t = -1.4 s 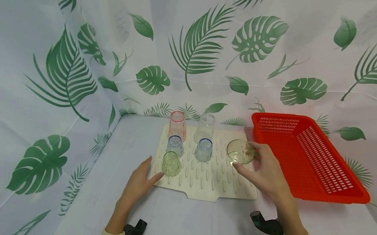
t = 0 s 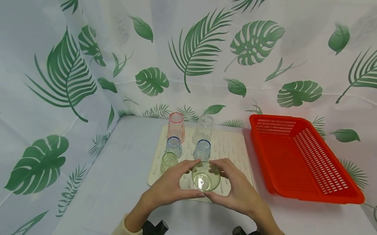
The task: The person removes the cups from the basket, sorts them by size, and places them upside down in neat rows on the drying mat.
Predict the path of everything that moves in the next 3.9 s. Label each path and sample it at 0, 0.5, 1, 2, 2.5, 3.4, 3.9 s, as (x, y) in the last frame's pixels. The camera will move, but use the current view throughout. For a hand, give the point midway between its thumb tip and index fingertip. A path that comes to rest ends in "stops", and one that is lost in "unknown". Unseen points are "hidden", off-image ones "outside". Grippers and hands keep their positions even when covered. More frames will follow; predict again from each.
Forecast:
green translucent cup: (205, 177) (203, 179) (201, 178) (209, 173) (211, 172) (204, 169) (203, 169)
left hand: (209, 177) (210, 179) (209, 177) (206, 178) (193, 173) (167, 174) (164, 177)
right hand: (212, 177) (210, 180) (204, 181) (223, 170) (222, 169) (211, 165) (209, 165)

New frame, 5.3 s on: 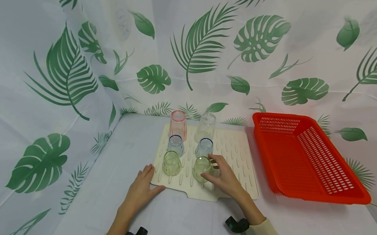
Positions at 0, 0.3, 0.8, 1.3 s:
right hand: (210, 164) (211, 164) (218, 158) (222, 157)

